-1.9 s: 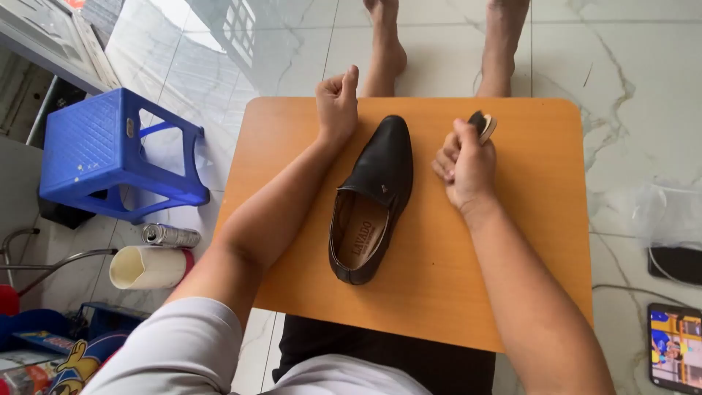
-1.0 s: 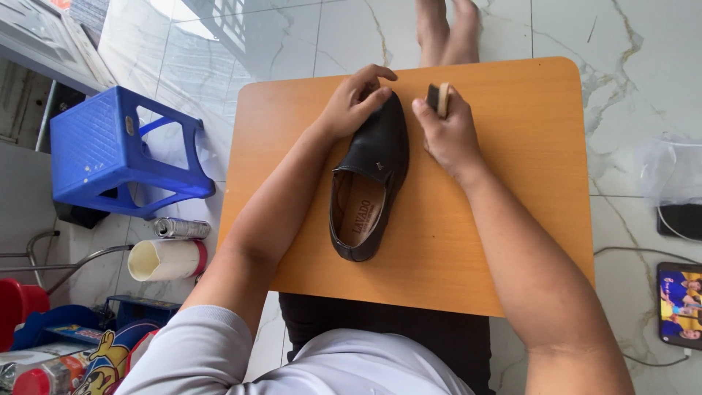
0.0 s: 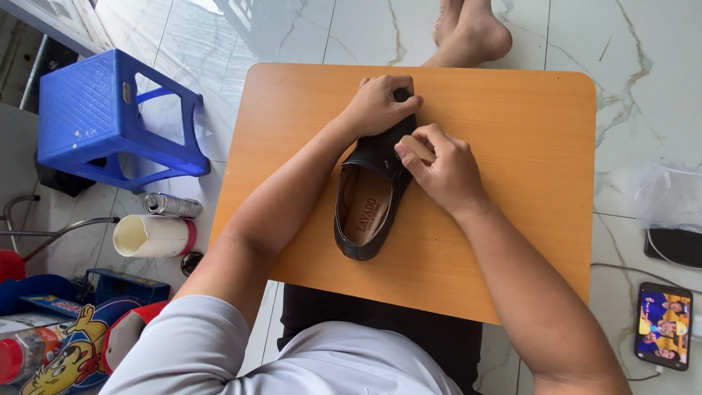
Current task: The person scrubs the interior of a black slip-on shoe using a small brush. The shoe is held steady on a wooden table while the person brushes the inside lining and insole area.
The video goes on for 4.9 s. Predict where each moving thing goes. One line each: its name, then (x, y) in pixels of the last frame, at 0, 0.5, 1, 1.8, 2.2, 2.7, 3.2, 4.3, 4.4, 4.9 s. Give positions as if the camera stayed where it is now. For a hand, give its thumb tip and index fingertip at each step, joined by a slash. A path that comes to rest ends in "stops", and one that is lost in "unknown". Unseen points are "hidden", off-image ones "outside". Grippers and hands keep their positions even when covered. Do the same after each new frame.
small wooden shoe brush: (415, 149) (420, 157) (416, 158) (410, 165) stops
right hand: (400, 146)/(414, 142) (406, 155)/(417, 150) (401, 151)/(411, 150) (396, 161)/(400, 156) (402, 159)/(403, 156) stops

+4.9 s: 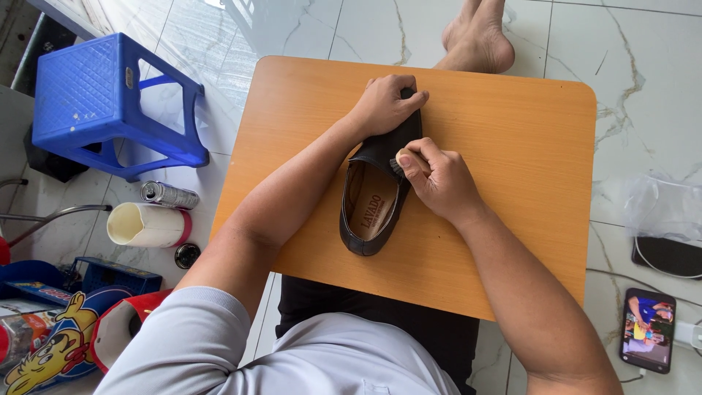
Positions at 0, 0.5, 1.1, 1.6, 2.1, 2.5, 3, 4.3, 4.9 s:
right hand: (404, 156)/(406, 156) (405, 156)/(407, 156) (404, 156)/(406, 157) (406, 156)/(406, 155) (396, 162)/(406, 152) (397, 166)/(405, 159) (403, 164)/(410, 152) (405, 165)/(420, 143) (397, 175)/(408, 160)

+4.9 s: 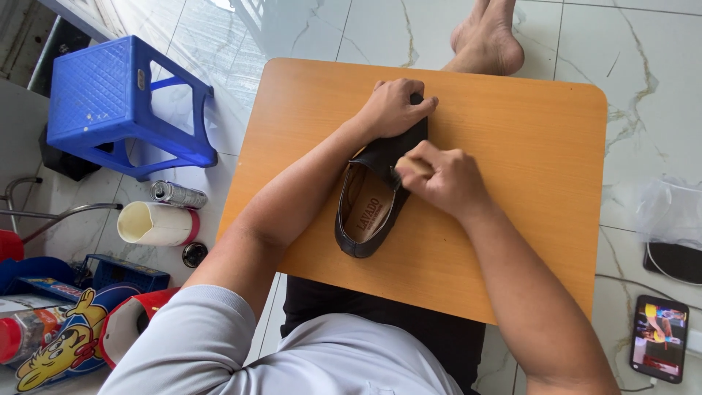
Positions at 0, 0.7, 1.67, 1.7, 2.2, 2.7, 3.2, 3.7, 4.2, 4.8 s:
small wooden shoe brush: (412, 169) (393, 184) (416, 157) (421, 150) (406, 177) (402, 175) (422, 160) (404, 179) (413, 172) (402, 181)
right hand: (402, 176)/(413, 161) (378, 189)/(386, 175) (405, 156)/(415, 156) (408, 146)/(421, 149) (392, 183)/(402, 171) (387, 176)/(399, 170) (410, 160)/(423, 157) (389, 185)/(400, 171) (400, 176)/(411, 170) (385, 184)/(400, 171)

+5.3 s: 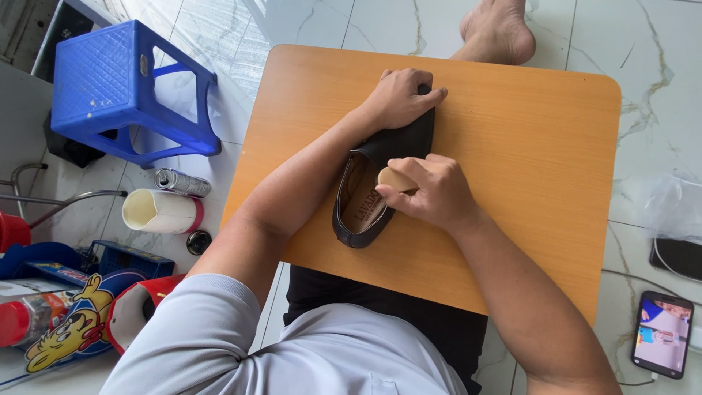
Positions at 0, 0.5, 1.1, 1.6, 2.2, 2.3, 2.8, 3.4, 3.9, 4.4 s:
small wooden shoe brush: (397, 180) (401, 187) (431, 151) (441, 146) (419, 166) (410, 176) (406, 177) (433, 142) (413, 168) (444, 138)
right hand: (379, 185)/(396, 168) (385, 197)/(397, 174) (416, 149)/(431, 147) (425, 142)/(442, 137) (403, 172)/(421, 158) (393, 187)/(407, 167) (388, 186)/(402, 166) (409, 142)/(433, 133) (395, 178)/(407, 158) (425, 143)/(439, 128)

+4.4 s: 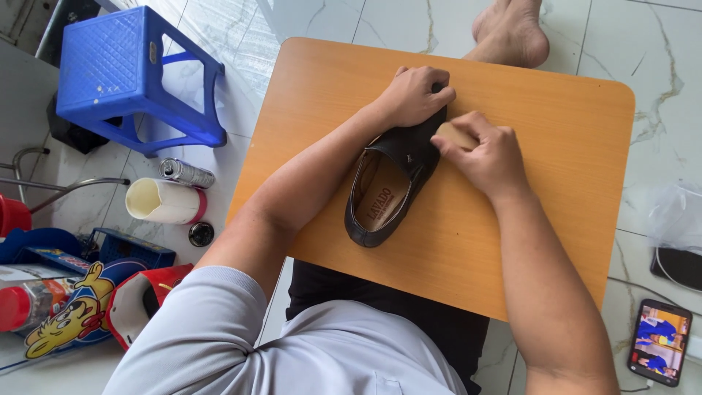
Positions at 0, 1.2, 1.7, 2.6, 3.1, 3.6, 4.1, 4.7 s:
small wooden shoe brush: (455, 138) (455, 140) (426, 172) (428, 159) (431, 134) (404, 165) (414, 159) (414, 155)
right hand: (436, 142)/(451, 129) (438, 141)/(454, 134) (413, 180)/(418, 164) (413, 170)/(425, 150) (411, 139)/(428, 126) (390, 174)/(397, 154) (404, 170)/(411, 150) (400, 167)/(409, 144)

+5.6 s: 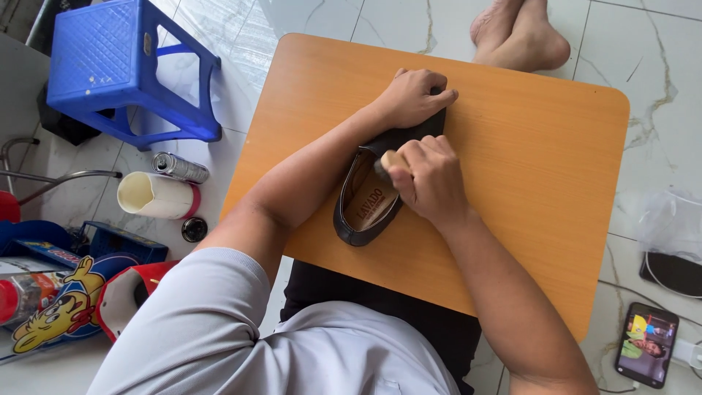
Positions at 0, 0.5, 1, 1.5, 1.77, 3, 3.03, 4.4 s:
small wooden shoe brush: (392, 165) (386, 180) (409, 189) (407, 192) (408, 190) (405, 185) (405, 185) (448, 137)
right hand: (389, 168)/(392, 166) (393, 190)/(390, 182) (422, 207)/(413, 191) (414, 213)/(416, 191) (420, 208)/(417, 190) (405, 196)/(420, 188) (405, 196)/(420, 188) (424, 144)/(454, 140)

